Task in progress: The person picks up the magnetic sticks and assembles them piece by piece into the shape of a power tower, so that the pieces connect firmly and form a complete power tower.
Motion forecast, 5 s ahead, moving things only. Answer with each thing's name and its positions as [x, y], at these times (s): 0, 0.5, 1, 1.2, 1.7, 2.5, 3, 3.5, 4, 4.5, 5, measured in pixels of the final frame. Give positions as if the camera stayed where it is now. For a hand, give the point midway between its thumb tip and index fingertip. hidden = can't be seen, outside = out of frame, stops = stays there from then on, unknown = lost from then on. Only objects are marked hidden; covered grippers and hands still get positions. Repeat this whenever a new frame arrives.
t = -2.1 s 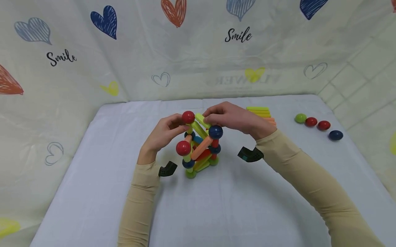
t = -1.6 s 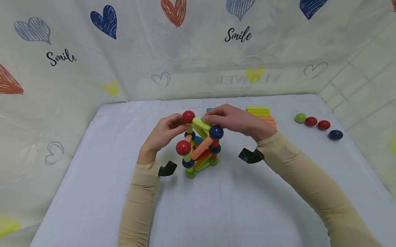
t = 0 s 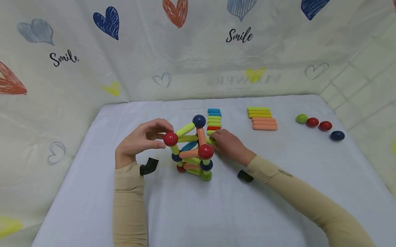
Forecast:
magnetic stick and ball tower: [191, 150] [191, 149] [191, 150] [192, 150] [192, 150] [186, 143] [186, 143] [186, 143] [187, 143] [185, 134] [185, 134]
short light green magnetic stick: [185, 130] [185, 130] [185, 130] [185, 130] [185, 130] [174, 133] [174, 133] [174, 133] [174, 133] [180, 127] [181, 127]
short light green magnetic stick: [210, 140] [215, 130] [203, 135] [202, 135] [202, 135] [183, 121] [183, 121] [183, 121] [183, 121] [175, 115] [176, 115]
short light green magnetic stick: [211, 132] [211, 132] [211, 132] [211, 132] [211, 132] [213, 133] [208, 145] [212, 143] [198, 192] [205, 163] [210, 115]
left hand: [174, 139] [174, 140] [174, 140] [174, 140] [174, 140] [165, 118] [170, 119] [169, 119] [170, 120] [170, 125] [171, 126]
right hand: [217, 144] [220, 132] [209, 135] [209, 135] [217, 169] [222, 138] [216, 143] [219, 145] [202, 189] [211, 166] [218, 116]

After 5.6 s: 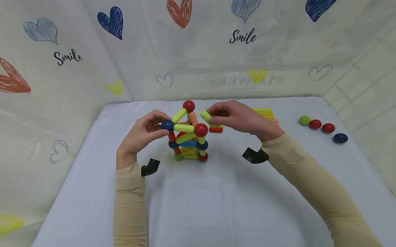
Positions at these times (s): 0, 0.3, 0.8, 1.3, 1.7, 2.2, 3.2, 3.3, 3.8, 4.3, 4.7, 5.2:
short light green magnetic stick: [184, 128] [184, 128] [184, 128] [184, 128] [192, 135] [192, 128] stops
short light green magnetic stick: [179, 116] [179, 116] [179, 116] [179, 116] [178, 127] stops
short light green magnetic stick: [207, 117] [199, 114] [194, 117] [195, 117] [193, 120] [187, 115] stops
short red magnetic stick: [215, 130] [215, 130] [215, 130] [215, 130] [215, 130] [215, 130] [208, 103] [205, 106] stops
short light green magnetic stick: [217, 125] [217, 125] [217, 125] [217, 125] [217, 125] [217, 125] [217, 125] [217, 125] [217, 125] [214, 128] [209, 167] [198, 183]
left hand: [173, 126] [174, 126] [174, 127] [174, 127] [176, 141] [172, 113] [176, 112] [176, 112] [176, 111] [175, 112] [175, 112] [175, 116]
right hand: [212, 120] [205, 114] [200, 117] [212, 150] [209, 152] [223, 134] [213, 106] [211, 109] [219, 118] [222, 132] [213, 169] [199, 180]

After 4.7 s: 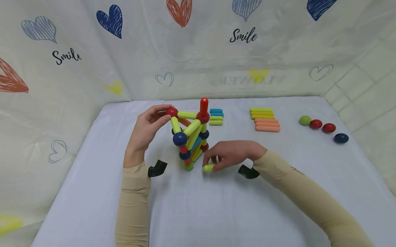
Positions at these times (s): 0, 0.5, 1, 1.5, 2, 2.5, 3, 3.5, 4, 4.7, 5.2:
magnetic stick and ball tower: [189, 139] [189, 138] [195, 132] [197, 136] [197, 136] [197, 136] [197, 137] [197, 137] [197, 138] [197, 134] [199, 134]
short light green magnetic stick: [192, 128] [195, 126] [200, 112] [197, 115] [197, 115] [197, 115] [197, 115] [197, 115] [197, 115] [194, 114] [193, 114]
short light green magnetic stick: [176, 125] [178, 128] [194, 123] [199, 128] [199, 128] [199, 128] [199, 128] [199, 128] [199, 128] [207, 123] [207, 116]
short light green magnetic stick: [187, 115] [186, 116] [185, 113] [184, 122] [184, 122] [184, 122] [184, 122] [184, 122] [184, 122] [190, 127] [194, 126]
short red magnetic stick: [204, 106] [203, 103] [189, 91] [181, 98] [181, 98] [181, 98] [181, 98] [181, 98] [181, 98] [176, 108] [176, 110]
short light green magnetic stick: [209, 167] [198, 183] [220, 146] [214, 107] [212, 107] [212, 107] [212, 107] [212, 107] [212, 107] [207, 98] [204, 94]
short light green magnetic stick: [216, 123] [216, 123] [216, 123] [216, 123] [216, 123] hidden hidden hidden [224, 157] [216, 180] [217, 123]
left hand: [175, 112] [174, 116] [183, 127] [183, 136] [181, 124] [183, 108] [184, 109] [184, 110] [184, 111] [184, 117] [186, 121]
right hand: [213, 169] [199, 180] [224, 149] [218, 109] [221, 117] [223, 126] [222, 127] [222, 128] [225, 159] [217, 182] [220, 129]

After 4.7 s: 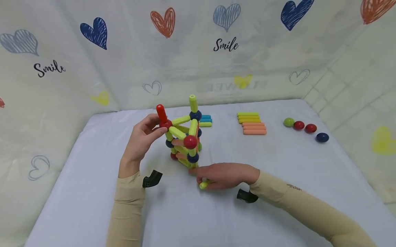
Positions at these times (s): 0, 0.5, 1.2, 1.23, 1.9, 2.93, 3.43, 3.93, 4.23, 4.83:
short light green magnetic stick: [194, 128] [193, 121] stops
short light green magnetic stick: [178, 133] [181, 132] [181, 132] [181, 132] [187, 134] [190, 131] stops
short red magnetic stick: [162, 114] [163, 116] [163, 116] [163, 116] [166, 126] [170, 126] stops
short light green magnetic stick: [193, 104] [189, 100] [189, 100] [189, 100] [179, 101] stops
short light green magnetic stick: [205, 184] [201, 126] [196, 126] [196, 126] [203, 120] [206, 116] stops
dark blue magnetic ball: [322, 137] [322, 137] [322, 137] [322, 137] [322, 137] [301, 129] [292, 126] [221, 106] [206, 102] [206, 102]
left hand: [171, 123] [173, 126] [172, 125] [172, 125] [175, 133] [174, 136] stops
right hand: [207, 187] [206, 132] [210, 141] [211, 145] [210, 161] unknown

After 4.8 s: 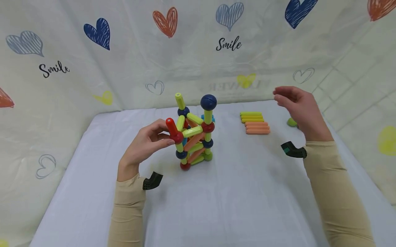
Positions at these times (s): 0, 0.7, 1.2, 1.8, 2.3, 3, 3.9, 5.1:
short light green magnetic stick: [195, 119] [195, 119] [195, 119] [195, 119] [185, 115] hidden hidden hidden
short red magnetic stick: [172, 126] [172, 126] [172, 126] [172, 126] [185, 127] stops
short light green magnetic stick: [180, 101] [180, 101] [180, 101] [180, 101] [166, 107] stops
short light green magnetic stick: [209, 117] [209, 117] [209, 117] [209, 117] [199, 103] stops
dark blue magnetic ball: [209, 102] [209, 102] [209, 102] [209, 102] [197, 88] stops
red magnetic ball: [313, 126] [312, 125] [271, 143] [213, 169] [214, 150] [184, 120] [174, 125] [184, 114]
left hand: [179, 137] [179, 137] [179, 136] [179, 138] [177, 133] [171, 116] stops
right hand: [281, 93] [318, 127] unknown

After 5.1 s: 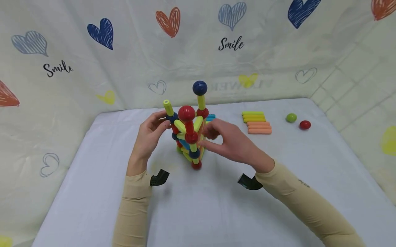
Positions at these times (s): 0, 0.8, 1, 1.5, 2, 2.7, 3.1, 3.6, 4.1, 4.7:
magnetic stick and ball tower: [190, 136] [191, 135] [195, 135] [210, 135] stops
short light green magnetic stick: [180, 126] [186, 130] [194, 132] [212, 131] [212, 131] [212, 131] [212, 131] [212, 131] [218, 121] [218, 121]
short light green magnetic stick: hidden [183, 119] [189, 120] hidden hidden hidden hidden hidden [207, 130] [208, 130]
short light green magnetic stick: [198, 123] [202, 122] [202, 122] [211, 119] [210, 118] [210, 118] [210, 118] [208, 119] [204, 118] [204, 118]
short red magnetic stick: [189, 126] [199, 127] [210, 124] [226, 113] [226, 113] [226, 113] [226, 113] [224, 112] [216, 100] [216, 100]
short light green magnetic stick: [168, 107] [169, 115] [175, 120] [198, 129] [198, 129] [198, 129] [198, 129] [200, 132] [226, 123] [226, 124]
short light green magnetic stick: [201, 102] [198, 100] [198, 101] [194, 104] [195, 104] [195, 104] [195, 104] [190, 107] [191, 117] [190, 118]
dark blue magnetic ball: [199, 88] [196, 87] [195, 87] [192, 90] [193, 90] [193, 90] [193, 90] [188, 93] [189, 104] [189, 104]
red magnetic ball: [186, 114] [197, 114] [208, 111] [227, 100] [228, 100] [228, 100] [228, 100] [226, 98] [218, 86] [218, 87]
red magnetic ball: [304, 125] [304, 125] [304, 125] [304, 125] [300, 130] [295, 136] [235, 169] [205, 183] [228, 176] [234, 109]
left hand: [173, 117] [175, 125] [179, 130] [193, 142] [184, 121] [194, 111] [200, 110] [196, 114] [193, 125] [194, 126]
right hand: [206, 143] [211, 169] [217, 167] [233, 150] unknown

